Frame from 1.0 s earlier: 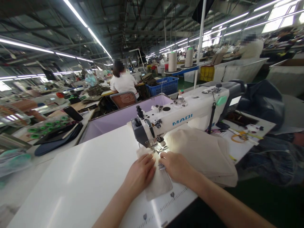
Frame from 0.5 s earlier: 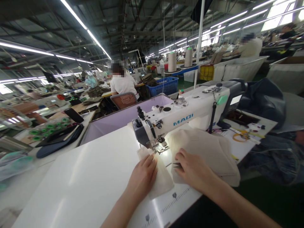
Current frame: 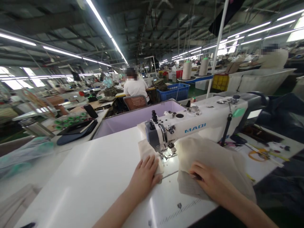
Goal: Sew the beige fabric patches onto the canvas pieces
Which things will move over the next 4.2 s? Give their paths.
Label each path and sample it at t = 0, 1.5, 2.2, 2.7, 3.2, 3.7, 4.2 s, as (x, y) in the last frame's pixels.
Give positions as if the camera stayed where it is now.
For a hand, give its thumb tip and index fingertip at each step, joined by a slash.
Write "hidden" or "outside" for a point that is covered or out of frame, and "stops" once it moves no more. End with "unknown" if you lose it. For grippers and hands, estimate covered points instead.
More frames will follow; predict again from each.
folded beige canvas piece: (149, 155) (143, 147) stops
beige canvas piece with small patch: hidden (194, 168) (199, 179) (153, 192) (147, 190) (159, 195) (154, 192)
beige canvas piece: hidden hidden (214, 158) (198, 175) (182, 182) (194, 167) (205, 153)
metal thread snips: (195, 177) (199, 191) (215, 161) (198, 214) (198, 209) (191, 209) (183, 209)
left hand: (159, 174)/(158, 159) (179, 187)/(178, 175) (184, 188)/(191, 183) (144, 224)/(149, 209) (137, 222)/(150, 214) (132, 223)/(144, 216) (136, 216)/(142, 214)
right hand: (195, 174)/(191, 178) (196, 190)/(191, 188) (210, 159)/(207, 152) (181, 210)/(179, 195) (187, 212)/(182, 196) unknown

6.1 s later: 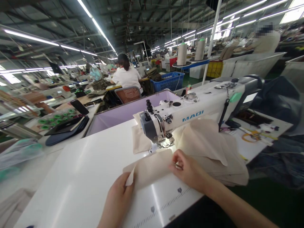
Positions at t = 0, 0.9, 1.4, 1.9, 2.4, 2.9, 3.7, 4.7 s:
beige canvas piece with small patch: (151, 168) (151, 172) (150, 171) (150, 171) (150, 171) (148, 175) (150, 175) (159, 157)
metal thread snips: (178, 165) (171, 167) (171, 166) (170, 164) (170, 165) (170, 168) (171, 170) (169, 171)
left hand: (131, 179)/(134, 179) (128, 183)/(130, 180) (129, 180)/(129, 179) (128, 180)/(130, 178) (128, 180)/(130, 179) (127, 173)/(126, 182) (126, 178)/(128, 174) (155, 147)/(154, 143)
right hand: (172, 165)/(174, 162) (173, 169)/(167, 170) (172, 168)/(166, 169) (169, 166)/(165, 167) (172, 167)/(165, 168) (171, 167)/(168, 170) (174, 168)/(169, 171) (170, 171)/(167, 168)

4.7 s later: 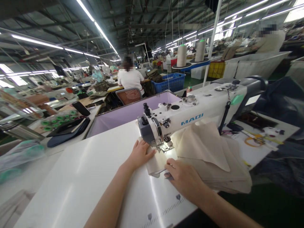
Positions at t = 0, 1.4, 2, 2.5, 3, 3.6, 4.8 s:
beige canvas piece with small patch: (158, 160) (153, 156) (148, 147) (146, 146) (144, 145) (141, 143) (142, 176)
metal thread snips: (169, 175) (169, 174) (165, 163) (168, 169) (166, 170) (167, 169) (171, 178)
left hand: (154, 150)/(154, 146) (162, 176)/(169, 167) (157, 160)/(162, 156) (157, 159)/(161, 152) (155, 159)/(160, 152) (156, 161)/(159, 153) (167, 183)/(169, 170)
right hand: (169, 176)/(167, 172) (171, 172)/(168, 172) (168, 160)/(166, 163) (170, 166)/(167, 168) (168, 166)/(166, 167) (168, 167)/(166, 166) (172, 174)/(168, 175)

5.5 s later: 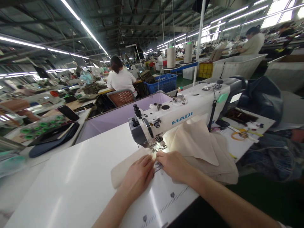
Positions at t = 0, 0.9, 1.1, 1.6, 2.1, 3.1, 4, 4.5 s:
beige canvas piece with small patch: (132, 167) (127, 162) (127, 162) (127, 162) (127, 167) (150, 195) (134, 186) (131, 174)
metal thread snips: (159, 167) (161, 172) (162, 173) (162, 173) (165, 167) (173, 164) (170, 183) (163, 170)
left hand: (154, 168)/(157, 162) (150, 161)/(154, 153) (150, 160)/(154, 153) (150, 161)/(154, 152) (151, 170)/(152, 157) (134, 174)/(127, 178) (158, 173)/(161, 162) (155, 163)/(157, 154)
right hand: (162, 163)/(159, 165) (162, 169)/(161, 171) (163, 169)/(161, 171) (164, 170)/(160, 171) (167, 167)/(162, 166) (174, 165)/(163, 161) (172, 178)/(164, 179) (165, 167)/(160, 169)

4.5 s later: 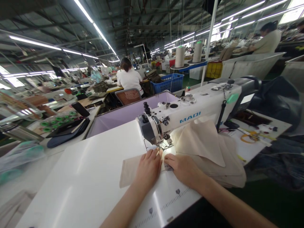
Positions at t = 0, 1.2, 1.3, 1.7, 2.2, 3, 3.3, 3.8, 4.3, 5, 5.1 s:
beige canvas piece with small patch: (138, 168) (140, 168) (141, 167) (140, 162) (136, 152) (167, 187) (136, 167) (134, 153) (134, 154) (169, 193) (166, 192)
metal thread snips: (169, 167) (171, 172) (172, 174) (167, 167) (165, 161) (169, 169) (169, 170) (169, 171) stops
left hand: (160, 160)/(163, 151) (162, 168)/(166, 159) (163, 174)/(168, 165) (161, 169)/(165, 164) (157, 155)/(160, 152) (161, 169)/(165, 166) (156, 163)/(157, 156) (154, 155)/(155, 148) (153, 155)/(154, 148) (162, 164)/(164, 157) (163, 164)/(165, 156)
right hand: (171, 164)/(165, 166) (172, 167)/(168, 168) (173, 168)/(169, 170) (171, 163)/(168, 166) (168, 158)/(164, 160) (171, 167)/(165, 166) (170, 166)/(166, 167) (171, 167)/(165, 166) (171, 167)/(164, 166) (170, 173)/(167, 171) (170, 172)/(168, 170)

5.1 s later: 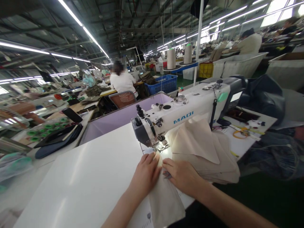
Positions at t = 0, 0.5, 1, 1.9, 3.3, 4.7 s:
beige canvas piece with small patch: (164, 195) (165, 194) (165, 192) (160, 176) (134, 142) (134, 142)
beige canvas piece: (194, 140) (194, 140) (194, 140) (194, 140) (189, 140) (151, 208)
metal thread snips: (167, 174) (167, 173) (166, 172) (165, 168) (206, 153) (190, 204)
left hand: (160, 166)/(161, 158) (160, 164)/(161, 156) (160, 167)/(161, 158) (160, 169)/(162, 160) (157, 164)/(159, 163) outside/(133, 219)
right hand: (168, 173)/(165, 172) (169, 173)/(165, 171) (169, 171)/(165, 170) (167, 166)/(162, 165) (206, 153)/(196, 145) (188, 210)/(181, 210)

